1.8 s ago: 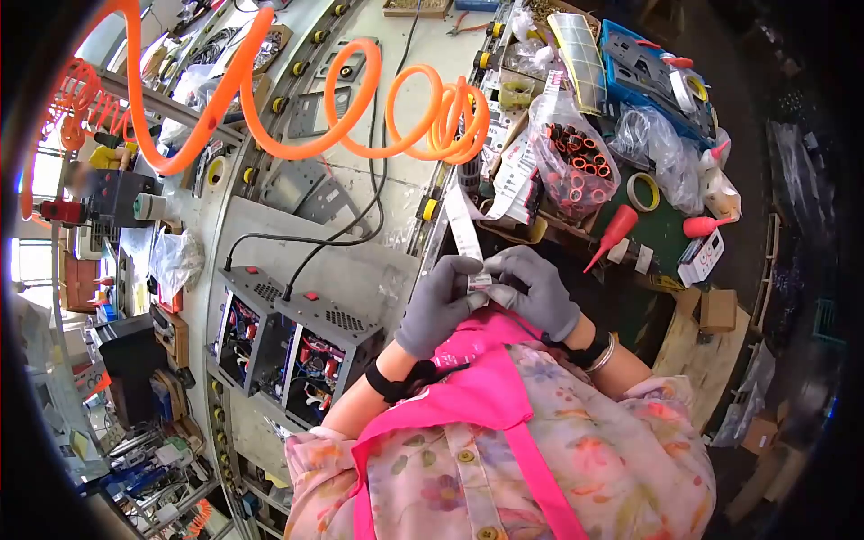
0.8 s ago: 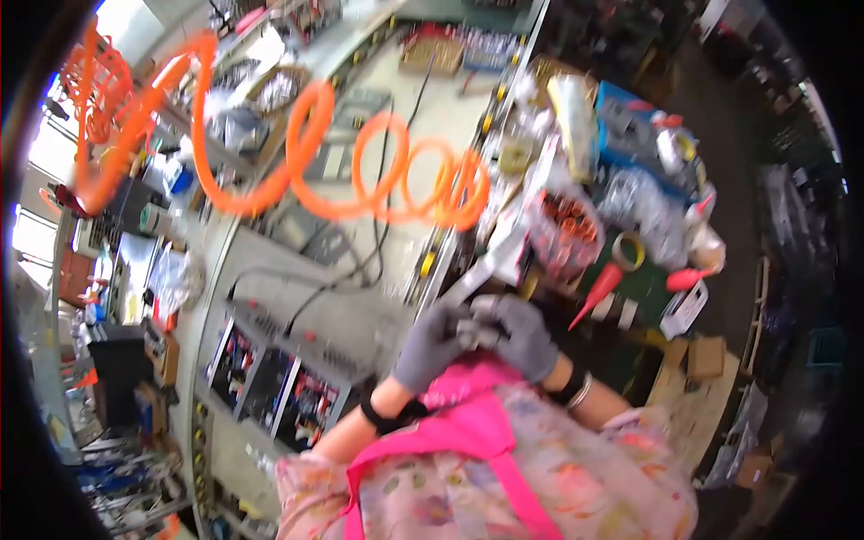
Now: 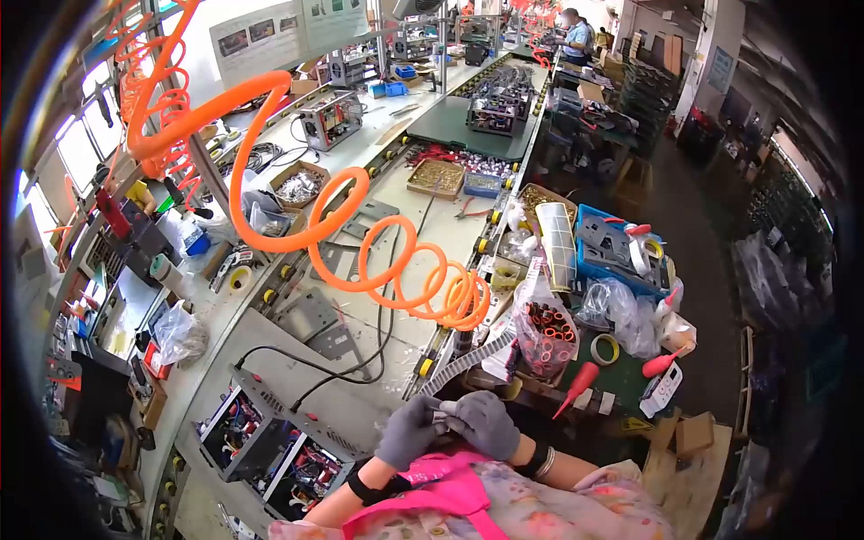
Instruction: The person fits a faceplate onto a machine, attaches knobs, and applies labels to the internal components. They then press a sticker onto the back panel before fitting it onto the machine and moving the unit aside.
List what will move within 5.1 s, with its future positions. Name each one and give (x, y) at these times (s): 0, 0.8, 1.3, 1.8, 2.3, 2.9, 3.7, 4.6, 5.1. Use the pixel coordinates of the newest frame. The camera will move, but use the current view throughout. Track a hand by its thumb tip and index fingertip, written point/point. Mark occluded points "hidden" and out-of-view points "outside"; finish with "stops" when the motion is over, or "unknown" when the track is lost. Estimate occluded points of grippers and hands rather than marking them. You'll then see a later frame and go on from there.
gray open-frame machine with power cord: (311, 479) (314, 451) (296, 462) (301, 481) (302, 486) (304, 483) (305, 471) (286, 480) (293, 464)
long white strip of labels: (473, 358) (451, 380) (456, 377) (413, 389) stops
small white label: (440, 418) hidden hidden (329, 432) (272, 425) (275, 427) hidden hidden hidden
small white label: hidden hidden hidden (338, 442) (278, 438) (279, 437) hidden (265, 381) (248, 369)
left hand: (443, 425)/(439, 408) (308, 455)/(282, 434) (330, 434)/(310, 420) (280, 478)/(269, 462) (281, 482)/(272, 465) (283, 480)/(272, 464) (286, 470)/(275, 454) (323, 454)/(302, 444) (314, 439)/(303, 444)
right hand: (449, 422)/(448, 407) (439, 414)/(441, 387) (402, 420)/(396, 391) (347, 443)/(342, 436) (282, 438)/(277, 435) (283, 435)/(284, 428) (301, 427)/(305, 414) (266, 374)/(262, 373) (250, 363)/(242, 362)

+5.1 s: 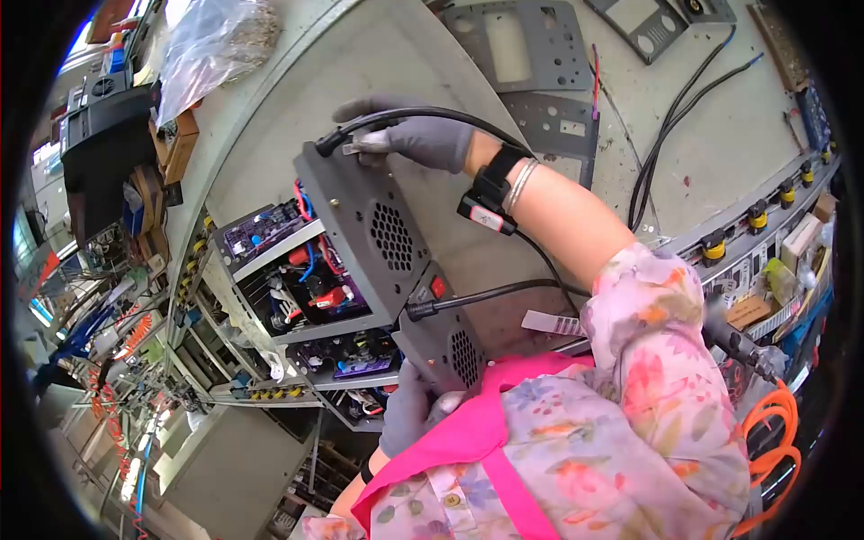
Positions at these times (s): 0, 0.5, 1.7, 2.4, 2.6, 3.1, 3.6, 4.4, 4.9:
gray open-frame machine with power cord: (391, 354) (417, 338) (373, 396) (450, 482) (450, 461) (450, 507) outside outside (416, 524)
rectangular silver label: (679, 428) (679, 428) (679, 428) (679, 428) (679, 428) (685, 433) (661, 439) (536, 448) (549, 415)
left hand: (460, 395)/(426, 351) (464, 390)/(434, 345) (455, 391)/(412, 344) (450, 390)/(431, 347) (448, 381)/(426, 339) (443, 412)/(398, 386) (548, 490)/(557, 477) (521, 512)/(530, 493) (455, 404)/(418, 349)
right hand: (361, 143)/(341, 120) (352, 137)/(334, 120) (473, 244)/(457, 207) (659, 420)/(653, 418) (672, 429)/(667, 419) (677, 436)/(679, 434) (560, 482)/(566, 474) (552, 470)/(554, 456) (558, 431)/(564, 419)

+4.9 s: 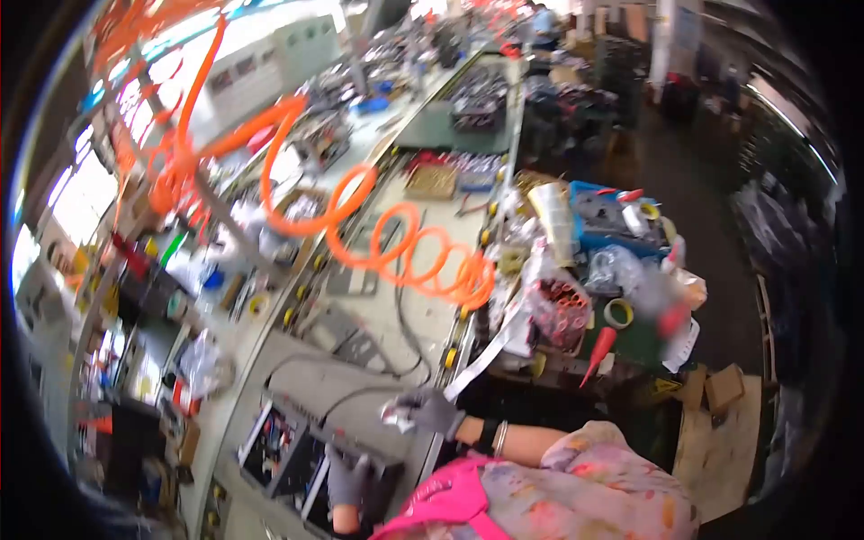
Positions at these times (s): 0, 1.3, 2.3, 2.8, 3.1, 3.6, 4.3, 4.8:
gray open-frame machine with power cord: (344, 489) (330, 491) (344, 491) (348, 491) (355, 479) (366, 474) (371, 479) (371, 479)
rectangular silver label: (397, 416) (326, 472) (326, 471) (327, 469) (336, 457) hidden hidden hidden
rectangular silver label: (606, 362) (606, 362) (606, 362) (606, 362) (606, 362) (606, 362) (562, 371) (356, 464)
left hand: (366, 458)/(331, 440) (333, 506)/(304, 488) (336, 501)/(307, 483) (338, 499)/(310, 482) (349, 486)/(317, 469) (382, 453)/(357, 436) (391, 455)/(379, 428) (356, 476)/(353, 472)
right hand: (397, 411)/(395, 406) (336, 465)/(336, 465) (334, 465)/(336, 468) (344, 460)/(342, 433) (387, 475)/(375, 440) (605, 378)/(600, 382) (572, 368)/(570, 364) (362, 452)/(357, 444)

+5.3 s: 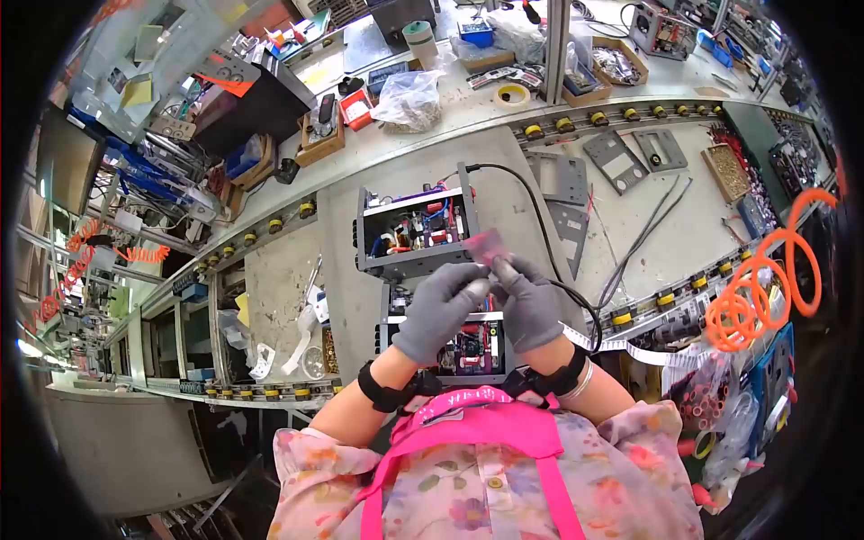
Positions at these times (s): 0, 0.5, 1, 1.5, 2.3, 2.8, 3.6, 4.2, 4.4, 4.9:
rectangular silver label: (486, 247) (509, 183) (471, 171) (470, 179) (467, 182) (465, 182) (473, 173) hidden hidden hidden
left hand: (479, 287)/(480, 268) (479, 228)/(455, 195) (463, 208)/(436, 181) (470, 217)/(442, 189) (470, 221)/(440, 192) (470, 221)/(441, 191) (470, 217)/(442, 190) (307, 325)/(302, 317) (308, 354)/(305, 350) (326, 308)/(321, 307)
right hand: (504, 261)/(498, 251) (518, 186)/(515, 190) (475, 177)/(470, 184) (471, 184)/(468, 191) (467, 190)/(461, 192) (466, 190)/(460, 193) (475, 196)/(473, 183) (470, 249)/(458, 218) (475, 289)/(463, 256) (478, 335)/(477, 300)

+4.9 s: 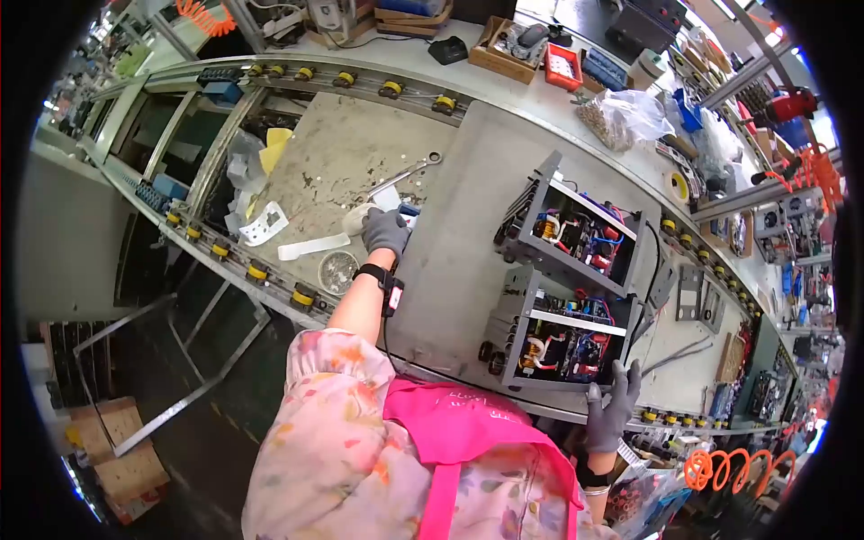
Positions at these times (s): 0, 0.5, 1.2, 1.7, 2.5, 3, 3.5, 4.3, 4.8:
white sticker sheet with red triangles: (404, 220) (491, 310) (539, 413) (551, 426) (568, 384) (569, 370) (568, 339) (594, 353) (604, 454)
round sticker with red triangle: hidden hidden hidden hidden (557, 374) (592, 313) (618, 259) (611, 257) (607, 256)
round sticker with red triangle: hidden hidden hidden hidden (569, 387) (570, 366) (569, 343) hidden hidden
left hand: (406, 228)/(398, 222) (458, 313)/(450, 310) (520, 402)/(542, 374) (534, 419)/(558, 390) (545, 384)/(559, 362) (551, 372)/(556, 348) (542, 348)/(557, 325) (567, 355)/(571, 339) (576, 439)/(586, 418)
right hand: (596, 389)/(619, 364) (564, 369)/(584, 336) (544, 400)/(545, 386) (553, 417)/(555, 404) (593, 387)/(600, 370) (567, 374)/(567, 358) (622, 259)/(627, 260) (563, 373)/(576, 361) (579, 439)/(585, 425)

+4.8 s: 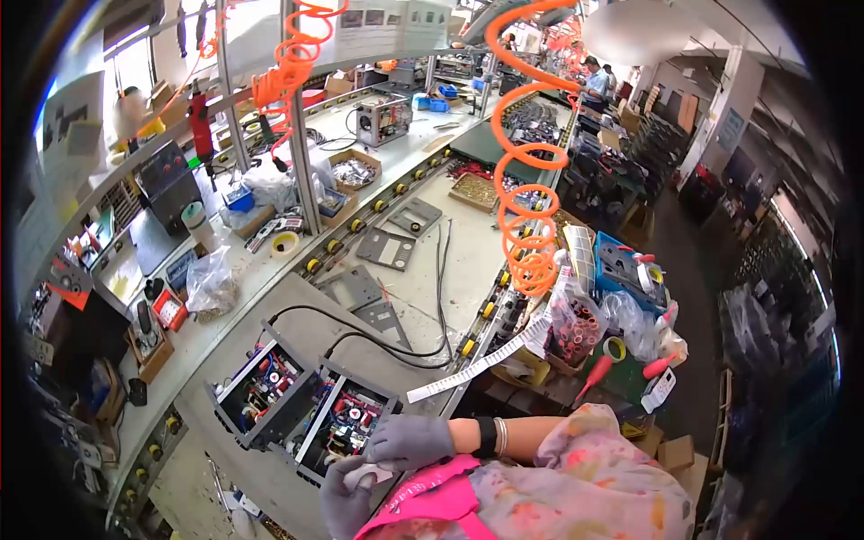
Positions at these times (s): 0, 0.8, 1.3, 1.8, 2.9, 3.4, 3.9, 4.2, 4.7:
gray open-frame machine with power cord: (344, 425) (344, 425) (344, 425) (344, 425) (344, 425) (337, 432) (360, 460) (327, 430) (330, 432)
white sticker sheet with red triangles: (365, 475) (381, 473) (382, 465) (359, 460) hidden hidden (207, 508) stops
left hand: (373, 477)/(362, 462) (417, 476)/(404, 458) (397, 477)/(384, 458) (364, 471)/(353, 453) (229, 530)/(225, 527) (309, 457)/(277, 451) (328, 481)/(296, 467) (340, 494)/(302, 489) (241, 484)/(222, 470)
right hand: (386, 468)/(375, 459) (427, 467)/(417, 459) (417, 459)/(402, 451) (382, 467)/(370, 447) (342, 402)/(340, 400) (321, 366)/(319, 365) (348, 380)/(343, 380) (388, 391)/(381, 395) (308, 406)/(310, 402)

